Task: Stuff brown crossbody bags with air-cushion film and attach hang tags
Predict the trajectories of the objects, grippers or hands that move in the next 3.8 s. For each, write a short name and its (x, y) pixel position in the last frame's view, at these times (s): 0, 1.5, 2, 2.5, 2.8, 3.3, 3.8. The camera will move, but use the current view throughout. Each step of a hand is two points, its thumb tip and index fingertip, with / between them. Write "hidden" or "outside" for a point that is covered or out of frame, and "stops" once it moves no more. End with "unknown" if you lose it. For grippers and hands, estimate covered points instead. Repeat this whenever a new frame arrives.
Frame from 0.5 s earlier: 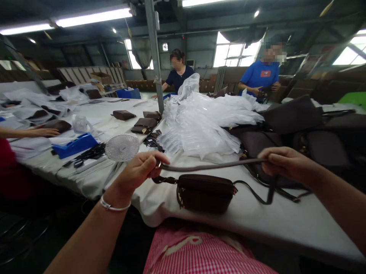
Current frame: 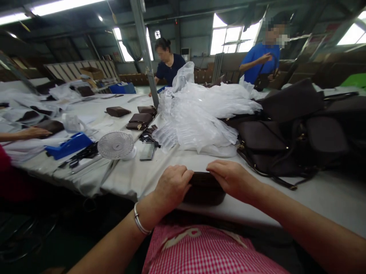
brown crossbody bag: (203, 189) (196, 168) (197, 165) (198, 162) (204, 173) (213, 180) (213, 180)
clear air-cushion film piece: hidden hidden (167, 132) (190, 140) (219, 150) (218, 144) (208, 131)
left hand: (192, 185)/(194, 179) (192, 170)/(194, 170) (162, 140)/(161, 143) unknown
right hand: (212, 174)/(205, 177) (194, 163)/(189, 164) unknown

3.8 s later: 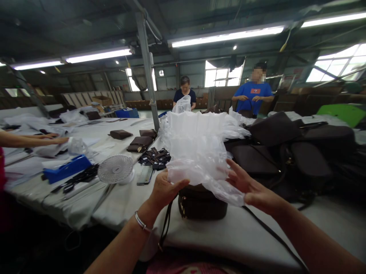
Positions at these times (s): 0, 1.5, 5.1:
brown crossbody bag: (202, 201) (202, 201) (193, 192)
clear air-cushion film piece: (200, 158) (207, 159) (201, 175)
left hand: (188, 180)/(186, 178) (194, 179)/(189, 182) (192, 178)/(197, 176)
right hand: (240, 195)/(224, 163) (230, 175)/(220, 162) (196, 190)/(196, 190)

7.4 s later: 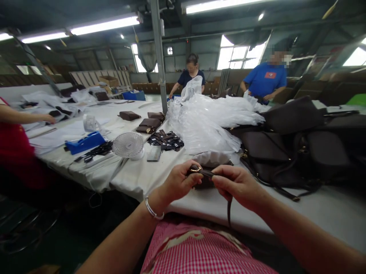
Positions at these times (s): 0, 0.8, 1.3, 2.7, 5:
brown crossbody bag: (208, 179) (206, 178) (201, 179) (212, 166) (215, 158)
left hand: (201, 177)/(200, 170) (205, 154)/(202, 149) (175, 131)/(184, 142) (195, 155)/(195, 158) (199, 150)/(199, 150)
right hand: (213, 177)/(212, 181) (207, 143)/(207, 146) (200, 161)/(201, 163) (216, 171)/(210, 168) unknown

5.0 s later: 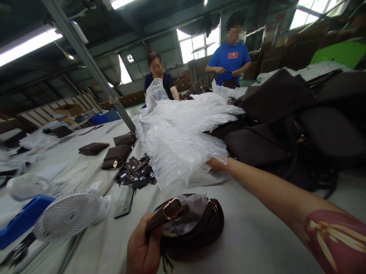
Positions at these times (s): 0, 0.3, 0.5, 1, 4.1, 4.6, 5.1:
brown crossbody bag: (192, 228) (189, 246) (188, 260) outside hidden hidden outside
left hand: (159, 225)/(162, 218) (158, 238)/(162, 229) (157, 244)/(162, 236) (155, 251)/(160, 243) unknown

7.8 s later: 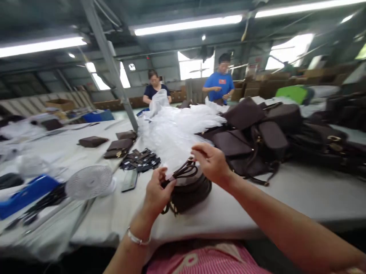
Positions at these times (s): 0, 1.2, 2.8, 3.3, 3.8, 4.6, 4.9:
brown crossbody bag: (190, 192) (193, 193) (174, 186) (182, 198) (189, 194) (193, 190) (193, 190)
clear air-cushion film piece: hidden hidden (174, 176) (180, 174) (185, 172) (196, 169) (200, 169)
right hand: (193, 153)/(189, 152) (205, 192)/(198, 189) unknown

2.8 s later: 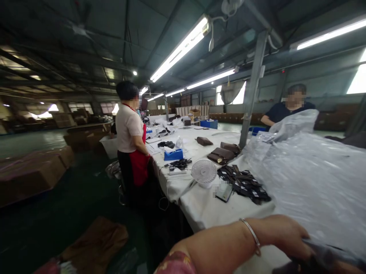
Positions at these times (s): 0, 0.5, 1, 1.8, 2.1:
brown crossbody bag: (323, 263) outside outside outside outside
clear air-cushion film piece: (332, 250) (352, 260) outside outside outside
left hand: (317, 262)/(305, 252) (338, 268)/(326, 258) (328, 259)/(337, 262) outside outside

